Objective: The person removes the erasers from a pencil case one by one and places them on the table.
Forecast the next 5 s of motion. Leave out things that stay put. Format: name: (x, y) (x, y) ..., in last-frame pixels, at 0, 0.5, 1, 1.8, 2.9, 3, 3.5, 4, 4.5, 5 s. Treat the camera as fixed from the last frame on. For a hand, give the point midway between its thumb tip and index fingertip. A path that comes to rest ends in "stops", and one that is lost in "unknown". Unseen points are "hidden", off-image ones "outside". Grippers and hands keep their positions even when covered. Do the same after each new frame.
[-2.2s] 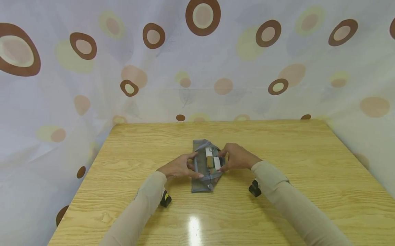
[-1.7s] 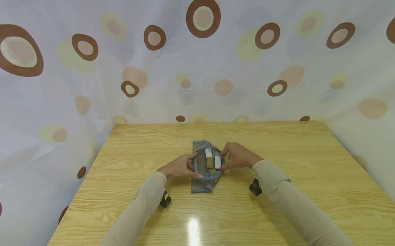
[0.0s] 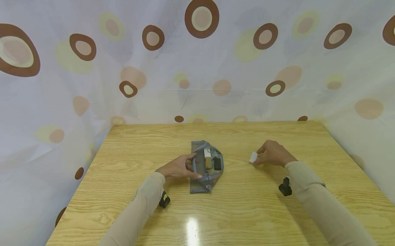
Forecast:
right hand: (257, 158) (258, 160) (258, 162) (257, 157) (225, 154) (222, 155) (214, 161) stops

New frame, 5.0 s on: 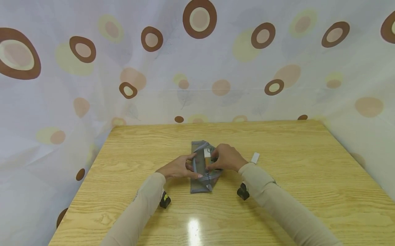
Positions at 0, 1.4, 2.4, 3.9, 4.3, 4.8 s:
tan and gray eraser: (208, 163) (208, 162) (208, 162) (256, 148) (265, 154) (266, 159)
right hand: (213, 163) (213, 162) (212, 162) (258, 148) (267, 152) (268, 158)

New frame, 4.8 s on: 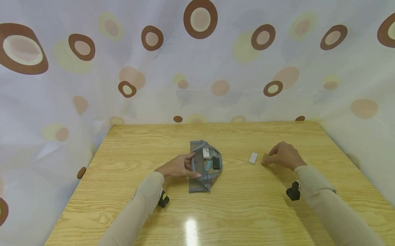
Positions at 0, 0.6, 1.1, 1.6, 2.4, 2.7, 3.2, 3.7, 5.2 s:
right hand: (267, 158) (267, 159) (267, 159) (266, 154) (239, 149) (230, 154) (223, 159) (222, 161) (221, 163)

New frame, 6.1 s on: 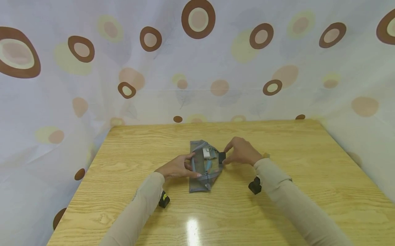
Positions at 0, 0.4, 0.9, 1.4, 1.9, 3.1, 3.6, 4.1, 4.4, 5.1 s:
black eraser: (222, 158) (231, 156) (241, 158) (244, 162) stops
right hand: (227, 157) (236, 155) (245, 156) (248, 162) (249, 164) (250, 164) (249, 164) (239, 157) (229, 156) (220, 155)

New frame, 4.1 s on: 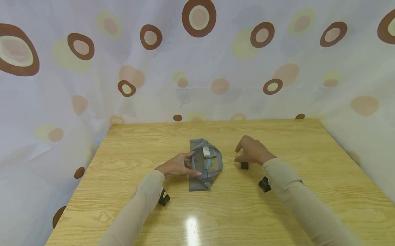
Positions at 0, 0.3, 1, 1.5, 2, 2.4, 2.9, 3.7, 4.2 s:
long gray-blue eraser: (212, 153) (212, 153) (212, 153) (213, 152) (214, 153) (213, 153) (214, 153) (216, 153) (224, 151)
right hand: (239, 156) (229, 155) (220, 154) (219, 154) (218, 155) (218, 155) (219, 155) (224, 153) (231, 151)

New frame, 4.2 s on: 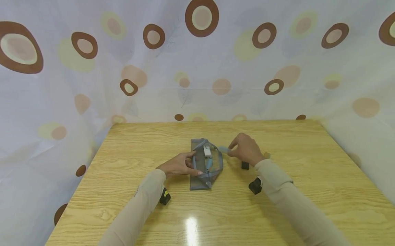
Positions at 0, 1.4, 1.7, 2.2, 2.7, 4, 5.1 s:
long gray-blue eraser: (225, 150) (253, 159) (255, 160) (256, 163) (258, 166) stops
right hand: (232, 151) (259, 160) (262, 163) (263, 166) (265, 169) (265, 170) (240, 153)

